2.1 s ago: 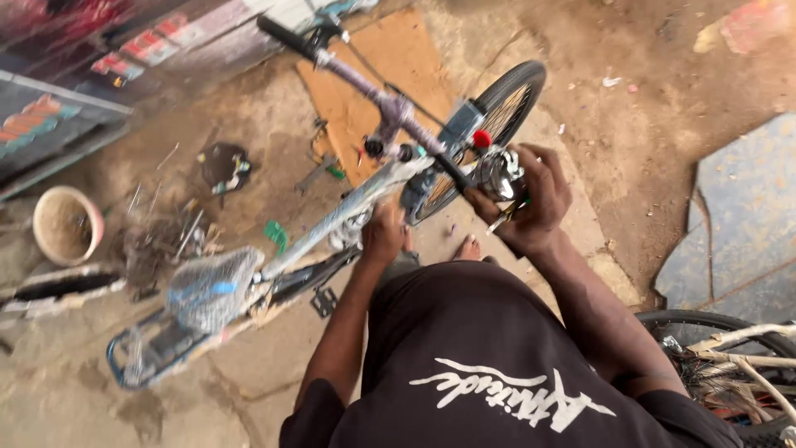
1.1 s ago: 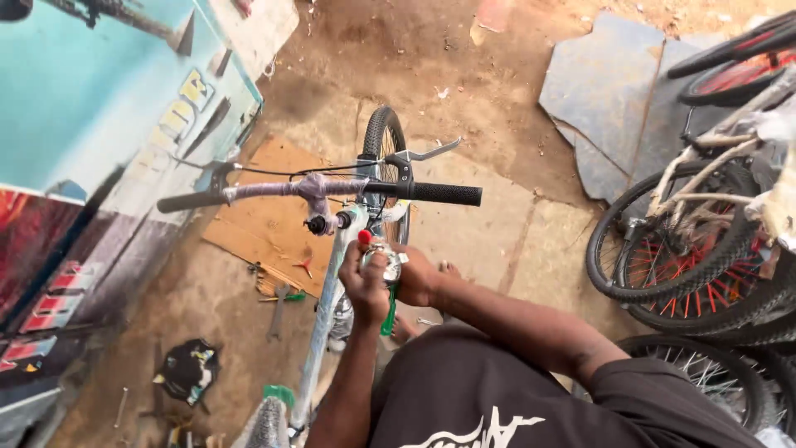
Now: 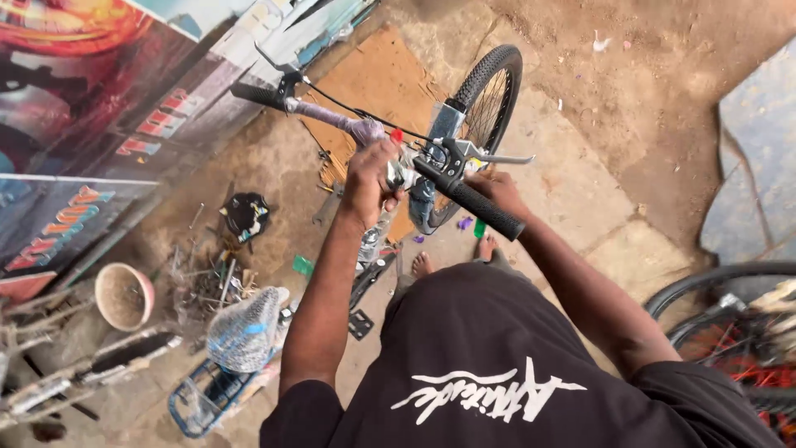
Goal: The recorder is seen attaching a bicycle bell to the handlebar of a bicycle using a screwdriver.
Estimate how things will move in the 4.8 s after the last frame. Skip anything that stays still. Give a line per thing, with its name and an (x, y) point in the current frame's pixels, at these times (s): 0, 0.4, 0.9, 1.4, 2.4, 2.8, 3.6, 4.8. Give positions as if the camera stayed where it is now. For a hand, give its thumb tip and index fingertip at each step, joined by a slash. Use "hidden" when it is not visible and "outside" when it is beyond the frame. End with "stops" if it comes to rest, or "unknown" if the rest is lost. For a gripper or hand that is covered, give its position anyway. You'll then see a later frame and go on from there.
chrome bicycle bell with red lever: (397, 173) (408, 224) (409, 206) (412, 199) (399, 196) (404, 184) (410, 196) (413, 172)
green-handled screwdriver: (480, 227) (453, 247) (447, 252) (439, 235) (437, 213) (437, 210) hidden hidden
plastic-wrapped blue bicycle: (371, 249) (371, 249) (371, 249) (371, 249) (371, 249) (371, 249) (371, 249) (329, 235)
left hand: (390, 150)/(402, 157) (423, 223)/(406, 206) (432, 214)/(408, 187) (382, 185)/(415, 176) (383, 203)/(379, 185) (388, 188)/(381, 170) (384, 197)/(386, 167) (393, 171)/(406, 149)
right hand: (470, 174)/(466, 189) (423, 212)/(425, 222) (427, 196)/(430, 217) (434, 193)/(431, 191) (429, 151)/(410, 163) (437, 155)/(416, 149) (420, 156)/(425, 154) (453, 113)/(456, 116)

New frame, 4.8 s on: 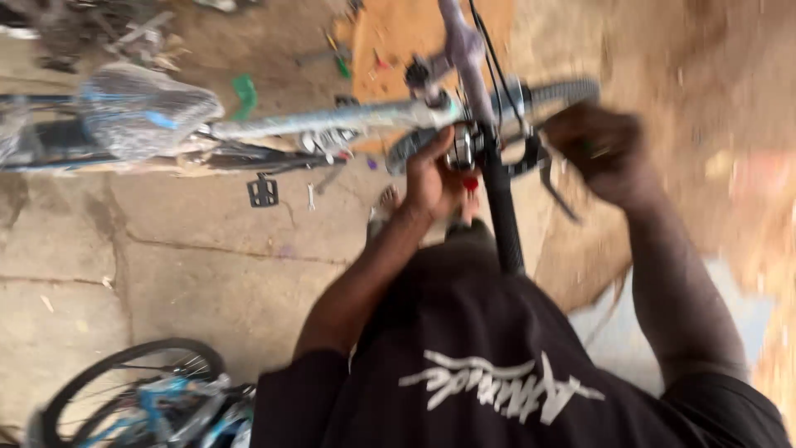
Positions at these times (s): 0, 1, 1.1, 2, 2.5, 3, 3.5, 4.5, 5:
chrome bicycle bell with red lever: (463, 148) (478, 153) (479, 154) (483, 158) (479, 157) (475, 151) stops
plastic-wrapped blue bicycle: (330, 122) (365, 139) stops
left hand: (448, 129)/(478, 120) (472, 126)/(482, 131) (473, 125)/(483, 129) (474, 131)/(492, 134) (474, 130)/(486, 129) (467, 124)/(477, 124) (460, 125)/(468, 127) (465, 127)/(472, 124) (467, 126)/(475, 126)
right hand: (554, 138)/(555, 144) (510, 156)/(521, 142) (510, 157)/(521, 146) (520, 159)/(518, 145) (514, 153)/(505, 142) (506, 142)/(503, 130) stops

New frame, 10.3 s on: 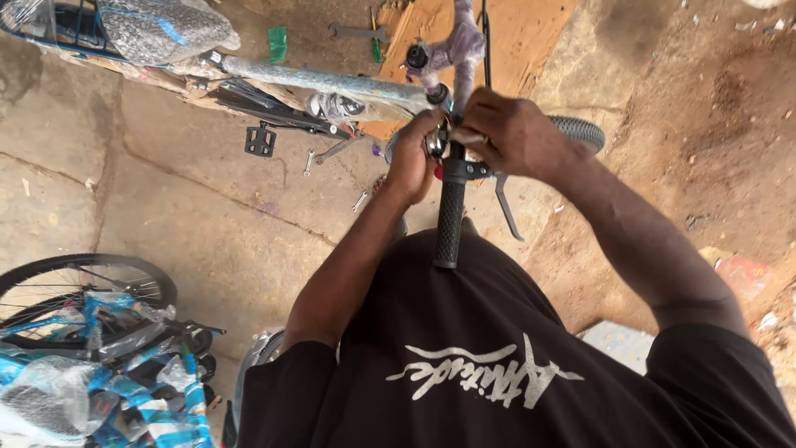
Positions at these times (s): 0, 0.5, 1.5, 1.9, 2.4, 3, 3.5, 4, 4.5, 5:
green-handled screwdriver: hidden hidden (528, 113) (500, 108) (514, 99) (503, 117) (499, 115) (499, 110) (497, 109) (684, 82)
left hand: (432, 113)/(445, 122) (458, 128)/(466, 125) (463, 125)/(462, 137) (462, 122)/(460, 134) (467, 122)/(466, 136) (468, 122)/(467, 136) (467, 124)/(465, 134) (464, 125)/(463, 130) (464, 119)/(461, 133) (447, 122)/(457, 122)
right hand: (458, 139)/(469, 133) (500, 238)/(495, 227) (537, 109)/(555, 72) (505, 106)/(520, 79) (522, 89)/(537, 67) (499, 118)/(508, 75) (482, 113)/(499, 57) (471, 125)/(495, 68) (474, 116)/(493, 70) (727, 103)/(736, 101)

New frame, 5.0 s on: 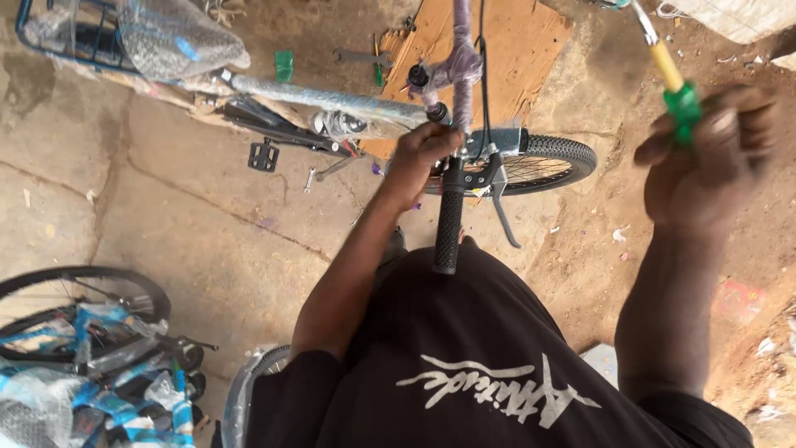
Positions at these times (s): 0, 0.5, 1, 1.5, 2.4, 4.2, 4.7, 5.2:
chrome bicycle bell with red lever: hidden (462, 133) (460, 106) (487, 98) (463, 80) hidden hidden hidden
green-handled screwdriver: (672, 82) (587, 155) (401, 189) (397, 184) (490, 260) hidden (523, 135) (526, 135)
plastic-wrapped blue bicycle: (330, 102) (330, 102) (299, 92) (276, 90) (330, 118) hidden hidden hidden
left hand: (451, 130)/(458, 131) (475, 131)/(457, 113) (480, 128)/(492, 110) (511, 112)/(497, 81) (487, 80)/(490, 66) unknown
right hand: (712, 98)/(720, 96) (592, 192)/(595, 163) (415, 220)/(420, 186) (409, 213)/(425, 186) (486, 287)/(499, 262) unknown

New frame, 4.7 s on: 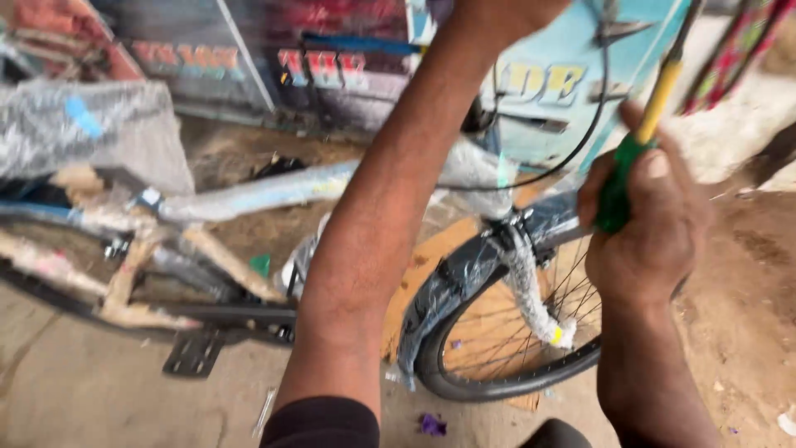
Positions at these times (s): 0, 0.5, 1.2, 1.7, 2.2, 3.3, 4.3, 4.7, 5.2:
green-handled screwdriver: (639, 134) (652, 111) (656, 123) (674, 134) (692, 141) (640, 135) (626, 150) (643, 141) (599, 155)
plastic-wrapped blue bicycle: hidden hidden (337, 170) (353, 183) (368, 175) (369, 198) (373, 203) (381, 202) (365, 203)
right hand: (669, 168)/(655, 120) (628, 124)/(686, 97) (638, 111)/(680, 96) (678, 137)/(686, 124) (654, 154)/(710, 146) (627, 156)/(669, 142) (639, 183)/(634, 153) (622, 165)/(656, 153) (585, 185)/(611, 154)

